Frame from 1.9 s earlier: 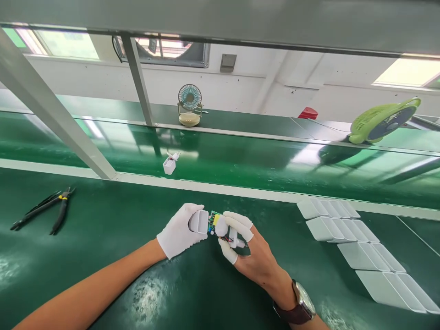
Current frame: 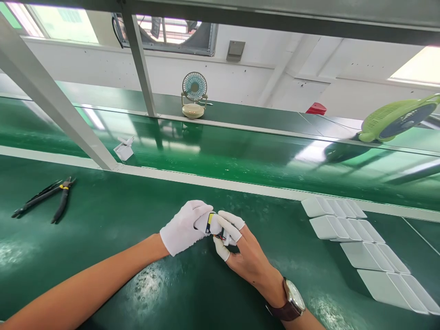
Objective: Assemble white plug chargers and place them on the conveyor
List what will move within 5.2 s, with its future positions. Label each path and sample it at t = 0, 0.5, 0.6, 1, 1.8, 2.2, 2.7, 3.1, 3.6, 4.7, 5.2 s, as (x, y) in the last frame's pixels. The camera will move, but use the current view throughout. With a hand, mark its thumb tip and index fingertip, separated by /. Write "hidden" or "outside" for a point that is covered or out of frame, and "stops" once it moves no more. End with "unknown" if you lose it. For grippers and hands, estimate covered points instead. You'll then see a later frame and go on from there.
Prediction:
white charger housing: (202, 223) (209, 218) (209, 222) (212, 220) (209, 221) (202, 215) (204, 217) (204, 216) (209, 216) (209, 216) (201, 211)
circuit board with white plug cap: (217, 225) (217, 219) (214, 223) (210, 214) (205, 205) (205, 200) (199, 207) (202, 204) (203, 204) (215, 199) (204, 206)
left hand: (207, 226)/(211, 207) (205, 221)/(210, 212) (200, 217)/(209, 212) (206, 218)/(208, 207) (205, 211)/(207, 201) (188, 194)/(197, 188) (196, 196)/(201, 193) (194, 196)/(198, 192) (193, 197)/(198, 191) (211, 225)/(209, 200) (206, 213)/(201, 205)
right hand: (221, 235)/(218, 216) (221, 238)/(223, 215) (224, 241)/(221, 219) (225, 229)/(220, 211) (212, 231)/(205, 214) (214, 219)/(204, 209) (210, 223)/(203, 209) (213, 221)/(203, 209) (213, 221)/(208, 207) (218, 212)/(210, 205) (216, 223)/(213, 206)

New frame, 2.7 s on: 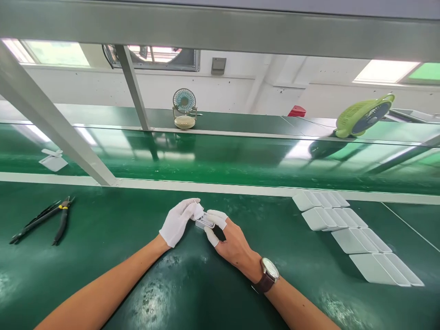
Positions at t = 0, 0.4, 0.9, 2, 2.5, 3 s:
white charger housing: (204, 222) (205, 221) (209, 221) (209, 221) (202, 217) (149, 168)
circuit board with white plug cap: (199, 213) (201, 210) (203, 210) (213, 203) (203, 212) (147, 164)
left hand: (195, 202)/(199, 200) (193, 203)/(197, 199) (193, 203)/(196, 198) (211, 229)/(207, 205) (206, 218)/(200, 211) (158, 169)/(153, 167)
right hand: (210, 227)/(203, 214) (213, 225)/(202, 214) (213, 225)/(207, 212) (217, 216)/(209, 210) (216, 226)/(212, 210) (210, 233)/(201, 227)

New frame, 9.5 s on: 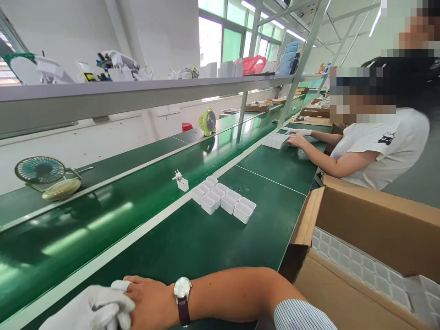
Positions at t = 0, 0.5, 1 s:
white charger housing: (208, 204) (208, 204) (180, 223)

